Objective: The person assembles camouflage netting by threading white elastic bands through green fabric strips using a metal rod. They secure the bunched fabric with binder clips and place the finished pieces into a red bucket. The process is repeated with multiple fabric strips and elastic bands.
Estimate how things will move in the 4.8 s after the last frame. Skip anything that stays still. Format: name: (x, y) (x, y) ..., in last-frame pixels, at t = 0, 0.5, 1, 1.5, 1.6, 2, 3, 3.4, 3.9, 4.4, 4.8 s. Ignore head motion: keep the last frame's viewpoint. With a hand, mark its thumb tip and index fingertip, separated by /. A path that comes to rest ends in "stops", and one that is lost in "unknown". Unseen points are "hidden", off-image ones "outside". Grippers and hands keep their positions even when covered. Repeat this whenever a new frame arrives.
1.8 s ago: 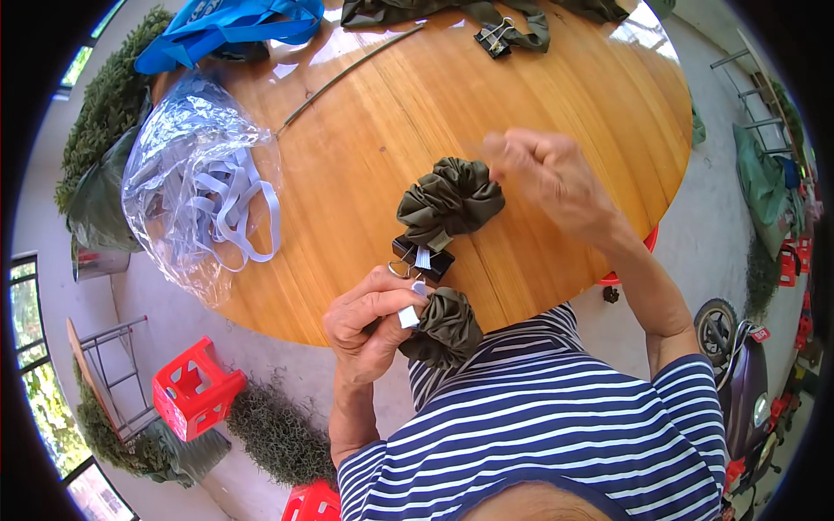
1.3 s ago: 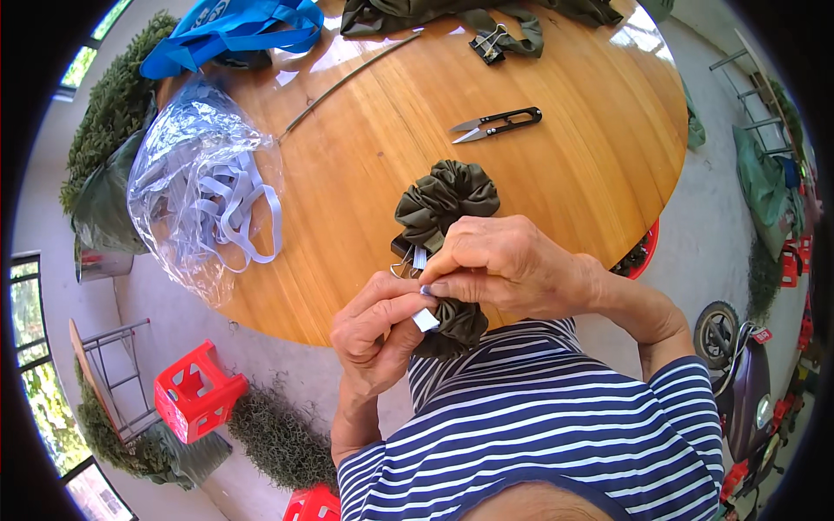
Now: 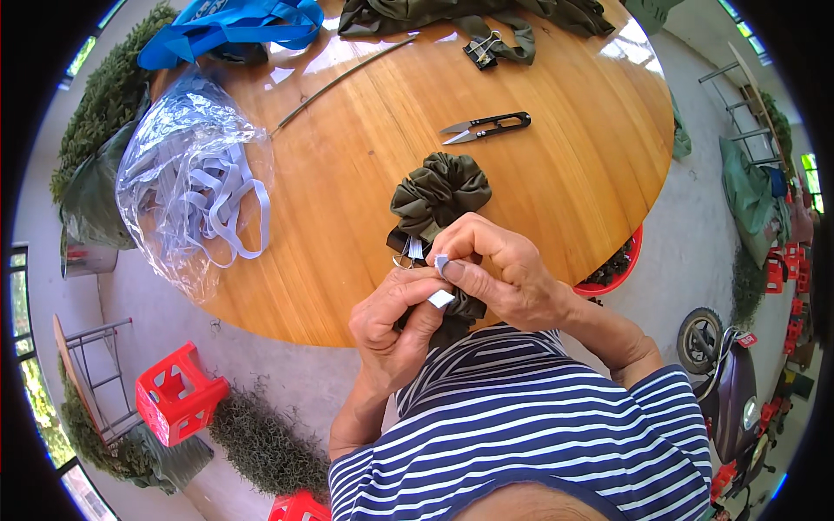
olive green fabric scrunchie: (455, 317) (462, 324) (459, 343) (460, 334) (458, 333) (462, 344) (485, 342) (468, 343) (458, 344) (585, 302) hidden
left hand: (444, 298)/(445, 282) (443, 298)/(440, 280) (451, 300)/(454, 271) (446, 291)/(443, 274) (445, 290)/(443, 277) (452, 302)/(458, 293) (473, 339)/(470, 328) (469, 327)/(448, 285) (412, 301)/(419, 303) (521, 366)/(528, 360) (488, 343)/(492, 348)
right hand: (448, 269)/(443, 264) (452, 266)/(444, 274) (464, 280)/(462, 301) (467, 277)/(457, 287) (467, 281)/(457, 287) (470, 301)/(474, 293) (487, 329)/(497, 309) (480, 293)/(495, 294) (478, 314)/(499, 313) (612, 299)/(620, 292) (644, 217)/(647, 207)

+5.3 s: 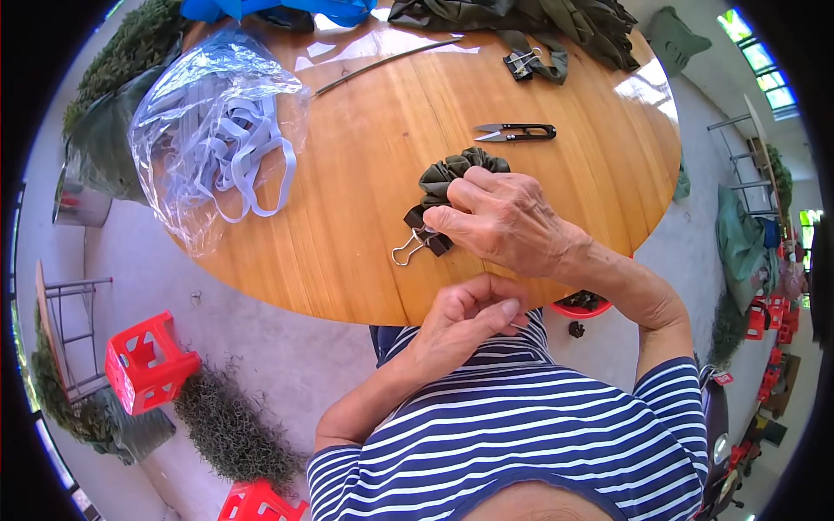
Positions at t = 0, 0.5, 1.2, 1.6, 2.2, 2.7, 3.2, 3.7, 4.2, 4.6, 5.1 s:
olive green fabric scrunchie: (459, 175) (489, 181) (491, 221) (476, 263) (480, 288) (486, 276) (480, 281) (494, 284) (487, 261) (469, 275) (455, 278)
large black binder clip: (427, 231) (439, 180) (454, 195) (472, 203) (482, 225) (493, 201) (514, 173) (530, 151) stops
black thread snips: (516, 133) (516, 133) (516, 133) (516, 133) (516, 133) (516, 133) (514, 124) (511, 102) stops
left hand: (514, 303)/(525, 299) (474, 244)/(458, 207) (461, 256)/(463, 232) (447, 233)/(457, 238) (473, 271)/(476, 267) (473, 252)/(472, 247) (463, 251)/(465, 249) (476, 255)/(476, 252) (452, 228)/(460, 234) (467, 249)/(472, 240) (467, 239)/(471, 218)
right hand: (458, 224)/(439, 215) (479, 215)/(484, 210) (482, 260)/(472, 252) (493, 206)/(478, 159) (490, 201)/(471, 170) (497, 149)/(493, 172) (513, 134)/(540, 110) (486, 210)/(483, 201) (488, 232)/(474, 227) (489, 237)/(474, 232) (475, 250)/(464, 241)

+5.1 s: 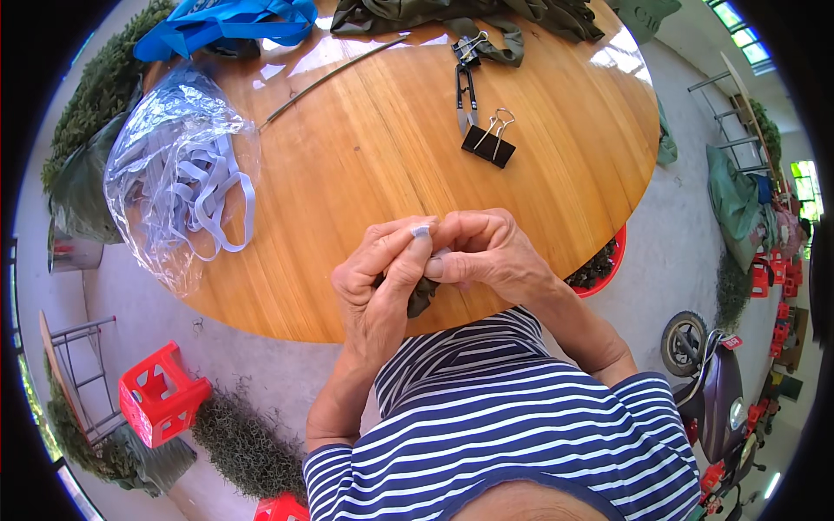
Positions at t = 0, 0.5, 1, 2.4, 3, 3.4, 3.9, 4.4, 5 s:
olive green fabric scrunchie: (417, 292) (421, 254) (432, 286) (435, 299) (643, 240) hidden hidden hidden hidden
left hand: (426, 250)/(429, 227) (414, 272)/(402, 246) (417, 258)/(417, 249) (404, 252)/(409, 256) (538, 300)/(539, 299) (525, 296)/(520, 298) (353, 294)/(367, 291) (216, 322)/(224, 306) (324, 221)/(351, 218)
right hand: (434, 261)/(424, 252) (455, 228)/(455, 227) (432, 268)/(437, 259) (443, 266)/(461, 262) (670, 234)/(669, 236) (641, 184)/(645, 183) (340, 156)/(327, 150) (287, 208)/(273, 206) (374, 274)/(333, 265)

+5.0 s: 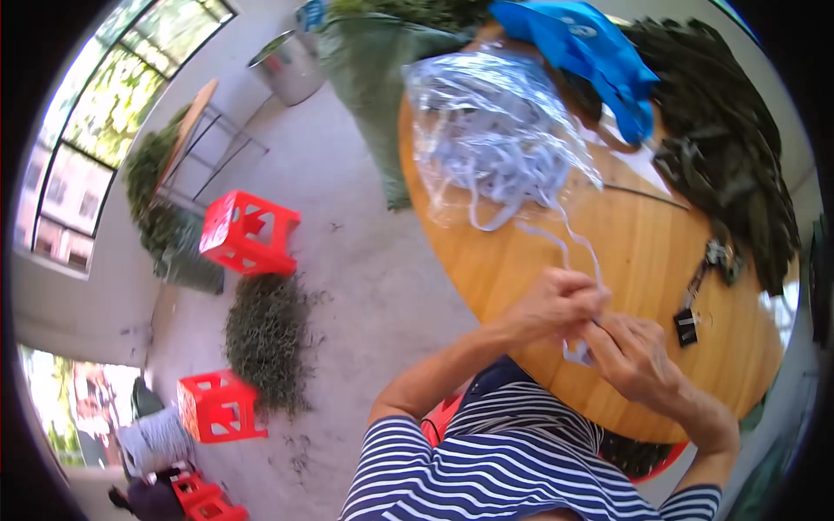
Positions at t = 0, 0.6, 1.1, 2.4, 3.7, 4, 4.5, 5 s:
black binder clip with worn patches: (715, 253) (715, 253) (715, 253) (709, 249) (688, 287) (705, 272) (691, 277) (761, 292)
long white elastic band: (584, 306) (571, 331) (554, 306) (593, 319) (602, 325) (605, 316) (588, 321) (661, 284)
left hand: (596, 287)/(599, 297) (553, 209)/(563, 214) (504, 155)/(516, 149) (662, 237)/(664, 239) (675, 282)/(676, 286) (680, 270)/(669, 279) (674, 277)/(665, 285) (661, 281)/(652, 286)
right hand: (592, 343)/(586, 319) (577, 379)/(576, 363) (614, 296)/(593, 267) (711, 241)/(712, 252) (698, 260)/(688, 269) (729, 238)/(706, 276) (710, 249)/(696, 266) (777, 276)/(763, 293)

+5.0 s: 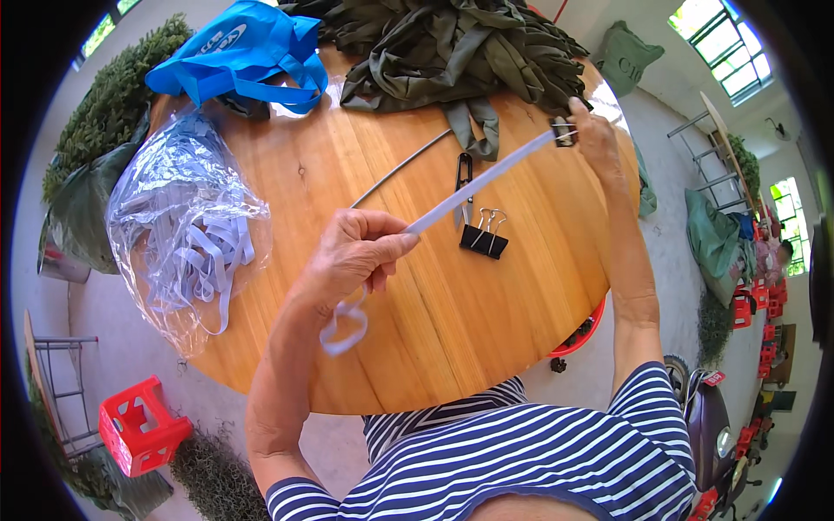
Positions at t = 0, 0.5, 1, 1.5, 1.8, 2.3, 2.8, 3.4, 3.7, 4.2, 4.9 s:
black binder clip with worn patches: (563, 132) (601, 139) (590, 145) stops
long white elastic band: (430, 219) (461, 181) (471, 210) (471, 172) (555, 192) (514, 225) (570, 272) (562, 286) (564, 298) (567, 304) (559, 306)
thin metal threading rod: (397, 168) (397, 168) (397, 168) (397, 168) (397, 168) (327, 149) (305, 343) (393, 359) (394, 369) (393, 379) (406, 349)
left hand: (412, 233)/(410, 241) (381, 225)/(376, 237) (381, 207)/(383, 213) (354, 189)/(354, 201) (321, 178)/(324, 191) (304, 147)/(312, 133) (292, 232)/(307, 198) (403, 296)/(408, 264) (403, 305)/(405, 274) (422, 315)/(378, 255) (428, 318)/(380, 265)
right hand: (574, 103)/(569, 127) (609, 117)/(615, 131) (415, 204)/(429, 205) (427, 172)/(401, 131) (351, 202)/(355, 192) (340, 150)/(337, 131) (583, 132)/(566, 129) (458, 305)/(443, 294) (446, 324)/(440, 316) (458, 308)/(471, 309) (436, 307)/(450, 313)

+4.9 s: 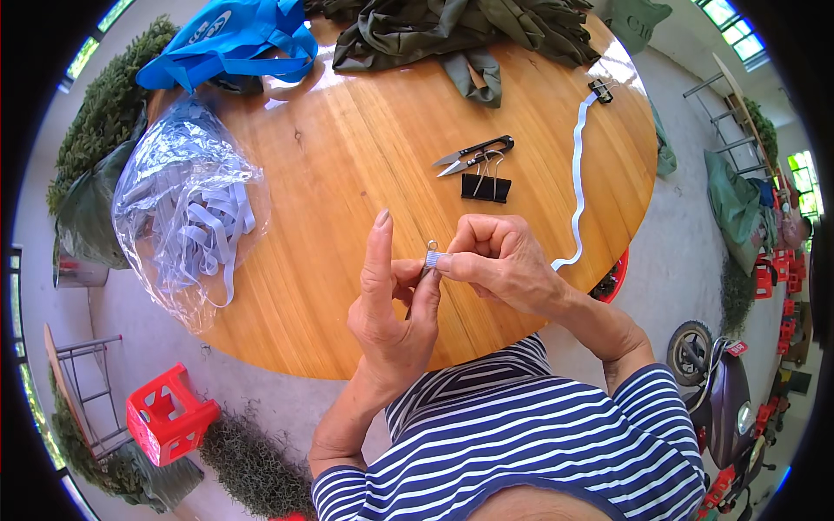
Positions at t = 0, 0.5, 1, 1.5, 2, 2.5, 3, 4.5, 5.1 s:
large black binder clip: (485, 188) (485, 188) (485, 188) (485, 188) (485, 188) (485, 188) (502, 158) (455, 146) (472, 125)
long white elastic band: (576, 254) (579, 254) (580, 256) (581, 258) (594, 256) (594, 247) (598, 255) (587, 266) (587, 266)
thin metal threading rod: (412, 306) (413, 334) (421, 342) (433, 333) (422, 344) (397, 355) (376, 293) (389, 260) (393, 264)
left hand: (435, 272)/(376, 216) (434, 267)/(399, 221) (442, 279)/(427, 240) (417, 272)/(433, 259) (419, 266)/(425, 279) (421, 271)/(422, 288) (481, 260)/(475, 256) (480, 255)/(487, 246) (463, 244)/(459, 240)
right hand: (441, 259)/(458, 265) (463, 261)/(468, 268) (452, 263)/(456, 266) (445, 270)/(446, 271) (455, 273)/(460, 265) (481, 242)/(475, 224) (502, 122)/(511, 135) (460, 111)/(463, 127) (495, 87)/(490, 112)

